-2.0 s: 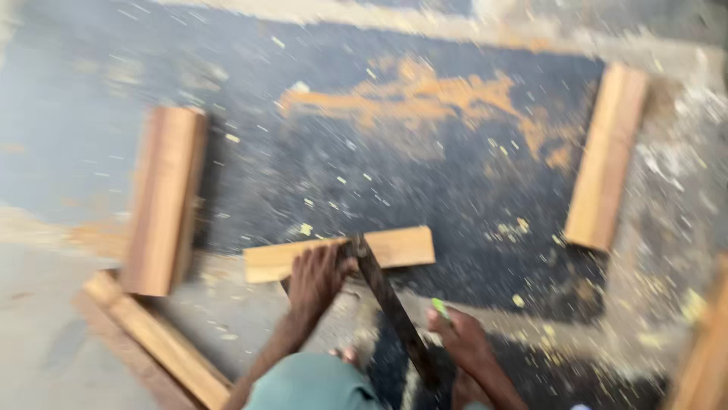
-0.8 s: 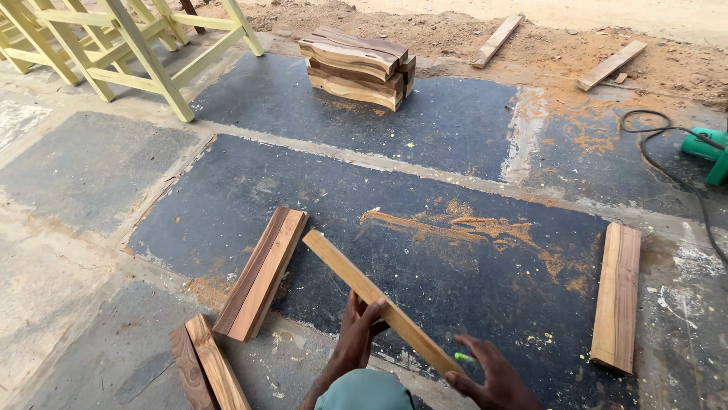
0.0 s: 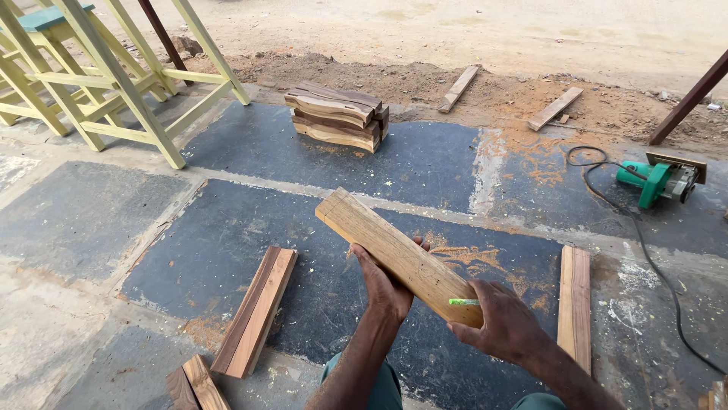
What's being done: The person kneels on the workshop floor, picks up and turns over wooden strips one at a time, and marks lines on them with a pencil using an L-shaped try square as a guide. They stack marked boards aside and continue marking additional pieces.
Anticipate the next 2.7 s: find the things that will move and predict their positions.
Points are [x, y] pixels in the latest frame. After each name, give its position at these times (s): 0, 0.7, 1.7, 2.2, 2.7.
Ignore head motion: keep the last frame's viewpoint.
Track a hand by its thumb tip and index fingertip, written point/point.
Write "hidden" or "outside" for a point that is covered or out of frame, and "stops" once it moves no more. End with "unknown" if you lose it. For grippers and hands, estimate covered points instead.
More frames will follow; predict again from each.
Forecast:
wide light wooden board: [403, 260] [382, 265] [626, 337] outside outside
green pen: [463, 302] [501, 285] [642, 383] outside outside
left hand: [348, 251]/[397, 232] [322, 256]/[371, 230] [391, 262]/[404, 266] [382, 271]/[390, 275] [382, 275]/[390, 277]
right hand: [452, 330]/[470, 279] [484, 295]/[476, 296] [615, 377]/[649, 371] outside outside

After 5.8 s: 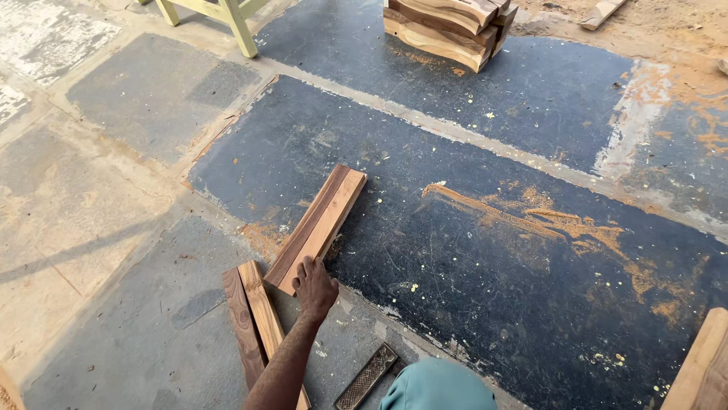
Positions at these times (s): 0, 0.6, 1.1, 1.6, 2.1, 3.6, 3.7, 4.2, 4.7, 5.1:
green pen: hidden hidden outside [592, 402] [468, 355] [514, 363] [497, 350] [540, 357] [492, 315] [517, 349]
orange-tan wooden strip: [325, 231] [323, 224] [360, 251] [457, 337] [457, 346] [472, 341] [473, 339] [468, 340] [433, 313] [361, 288]
left hand: [336, 281]/[318, 257] [331, 282]/[305, 263] [346, 297]/[367, 297] [400, 338]/[403, 304] [390, 333]/[391, 299] [403, 311]/[392, 314] [404, 309]/[389, 313] [403, 311]/[390, 307] [370, 354]/[357, 324] [324, 337]/[297, 331]

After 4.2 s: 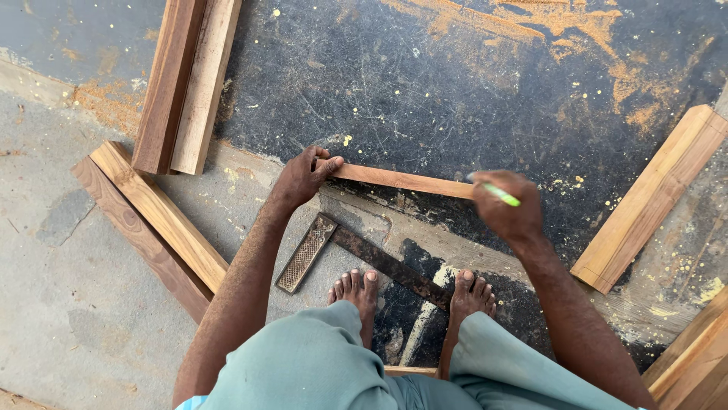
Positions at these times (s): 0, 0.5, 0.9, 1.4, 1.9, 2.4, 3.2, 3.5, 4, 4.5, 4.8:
green pen: [496, 191] [447, 154] [472, 187] [466, 202] [430, 199] [447, 235] [470, 197] [486, 208] [478, 231] [488, 198] [493, 208]
orange-tan wooden strip: [419, 183] [375, 162] [277, 147] stops
golden grained wooden strip: [163, 216] [163, 216] [163, 216] [164, 208] [291, 109] [319, 145] [351, 159] [403, 155] [435, 155] [404, 162] [408, 169]
left hand: [340, 162]/[326, 158] [308, 215]/[286, 185] [249, 206]/[214, 205] [179, 231]/[173, 203] [310, 159]/[302, 110] [227, 138]/[288, 84] [280, 137]/[341, 117] [299, 133]/[356, 119] [385, 116]/[400, 111] [349, 122]/[398, 109] [349, 125]/[398, 107]
right hand: [479, 182]/[477, 177] [433, 165]/[441, 136] [453, 183]/[460, 169] [443, 192]/[440, 178] [399, 206]/[399, 178] [426, 221]/[432, 219] [442, 203]/[438, 177] [447, 208]/[420, 201] [457, 235]/[434, 225] [485, 196]/[470, 173] [476, 193]/[466, 178]

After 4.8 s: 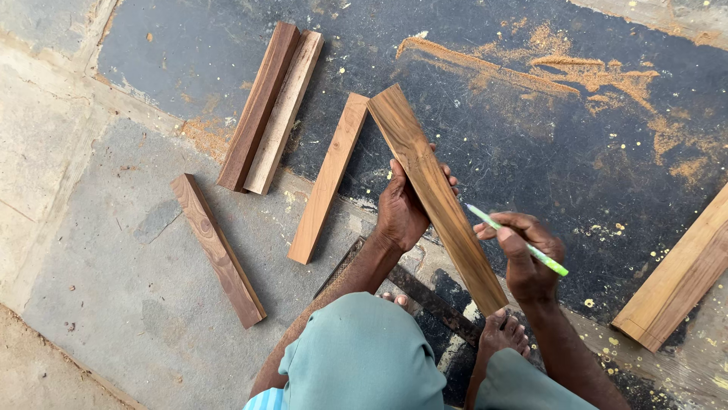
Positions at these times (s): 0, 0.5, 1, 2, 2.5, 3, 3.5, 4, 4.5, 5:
green pen: [518, 240] [483, 253] [533, 231] [542, 262] [470, 227] [530, 229] [534, 227] [522, 226] [463, 240] [500, 254]
golden grained wooden strip: [438, 200] [425, 195] [406, 189] [390, 201] [415, 200] [383, 192] [312, 171] [315, 186] stops
dark brown swirl-grained wooden strip: [217, 251] [217, 251] [217, 251] [217, 251] [217, 251] [217, 251] [217, 251] [222, 235] [332, 162] [388, 161]
left hand: [388, 160]/[433, 148] [379, 162]/[422, 147] [348, 164]/[402, 154] [325, 165]/[377, 146] [367, 179]/[393, 172] [367, 154]/[364, 156] [335, 142]/[302, 128] [204, 239]/[229, 228] [304, 177]/[336, 150] [318, 158]/[373, 139]
right hand: [501, 226]/[492, 212] [464, 244]/[461, 231] [519, 225]/[507, 215] [519, 257]/[518, 231] [451, 222]/[448, 208] [501, 223]/[501, 212] [522, 216]/[522, 213] [511, 215]/[508, 210] [431, 248]/[436, 223] [471, 246]/[480, 230]

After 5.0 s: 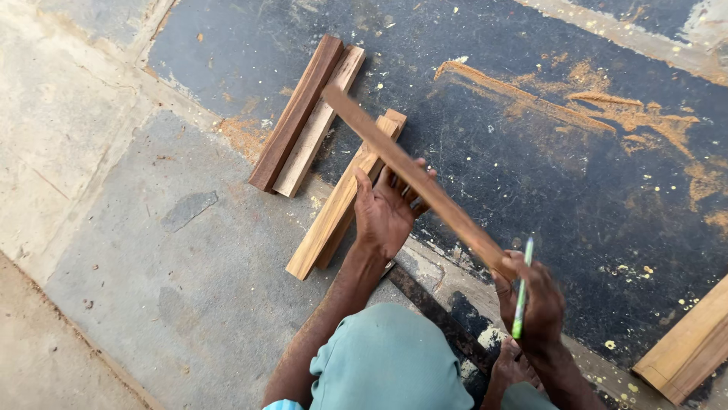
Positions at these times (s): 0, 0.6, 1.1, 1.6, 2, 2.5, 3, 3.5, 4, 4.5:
green pen: [523, 287] [551, 292] [565, 305] [585, 288] [511, 266] [514, 283] [515, 261] [511, 296] [516, 296] [535, 303]
dark brown swirl-grained wooden strip: [419, 182] [417, 212] [438, 219] [461, 236] [463, 237] [459, 236] [449, 249] [430, 238] [346, 170] [322, 201]
dark reddish-brown wooden strip: [296, 113] [296, 113] [296, 113] [296, 113] [296, 113] [296, 113] [296, 113] [296, 113] [296, 113] [307, 97]
left hand: [351, 172]/[405, 159] [368, 187]/[416, 176] [381, 187]/[410, 181] [401, 195]/[427, 190] [406, 206]/[436, 197] [397, 207]/[433, 199] [372, 212]/[432, 220] [366, 195]/[409, 194] [354, 187]/[332, 149] [298, 159]/[269, 133]
right hand: [494, 276]/[504, 260] [514, 280]/[518, 255] [515, 286]/[492, 278] [561, 273]/[549, 256] [479, 256]/[475, 243] [492, 267]/[488, 260] [484, 262]/[475, 256] [484, 285]/[484, 268] [494, 270]/[487, 262] [517, 272]/[509, 270]

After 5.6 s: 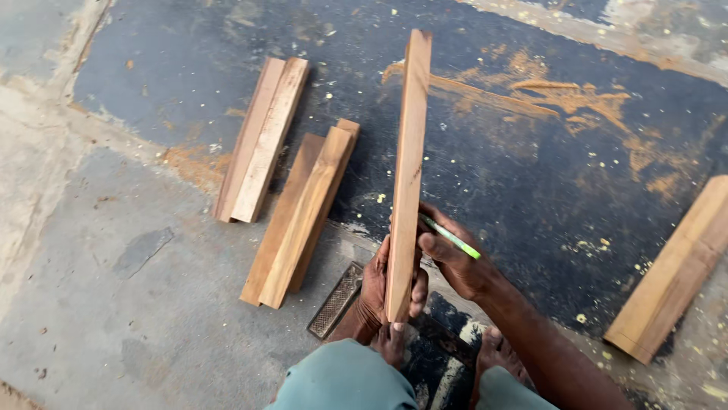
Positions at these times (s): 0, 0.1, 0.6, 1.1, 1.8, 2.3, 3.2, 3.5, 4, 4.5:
green pen: [449, 237] [464, 243] [520, 285] [465, 266] [478, 240] [536, 251] [541, 285] [519, 280] [509, 283] [430, 275]
dark reddish-brown wooden strip: [407, 177] [433, 181] [405, 210] [414, 221] [399, 226] [329, 205] [277, 215] stops
pinkish-brown wooden strip: [249, 140] [249, 140] [249, 140] [249, 140] [249, 140] [249, 140] [240, 127] [240, 148] [235, 137] [260, 171]
pale cream wooden strip: [270, 140] [270, 140] [270, 140] [270, 140] [270, 140] [270, 140] [254, 135] stops
left hand: [384, 234]/[420, 265] [393, 230]/[422, 257] [360, 191]/[410, 182] [375, 206]/[420, 196] [351, 214]/[417, 212] [309, 173]/[327, 187] [268, 182]/[217, 166] [249, 174]/[233, 181] [238, 169]/[222, 159] [258, 195]/[312, 191]
right hand: [431, 239]/[418, 207] [425, 242]/[441, 206] [478, 247]/[468, 225] [439, 243]/[435, 231] [439, 241]/[431, 233] [494, 243]/[488, 237] [509, 272]/[503, 270] [490, 270]/[483, 269] [482, 273]/[473, 272] [400, 294]/[412, 236]

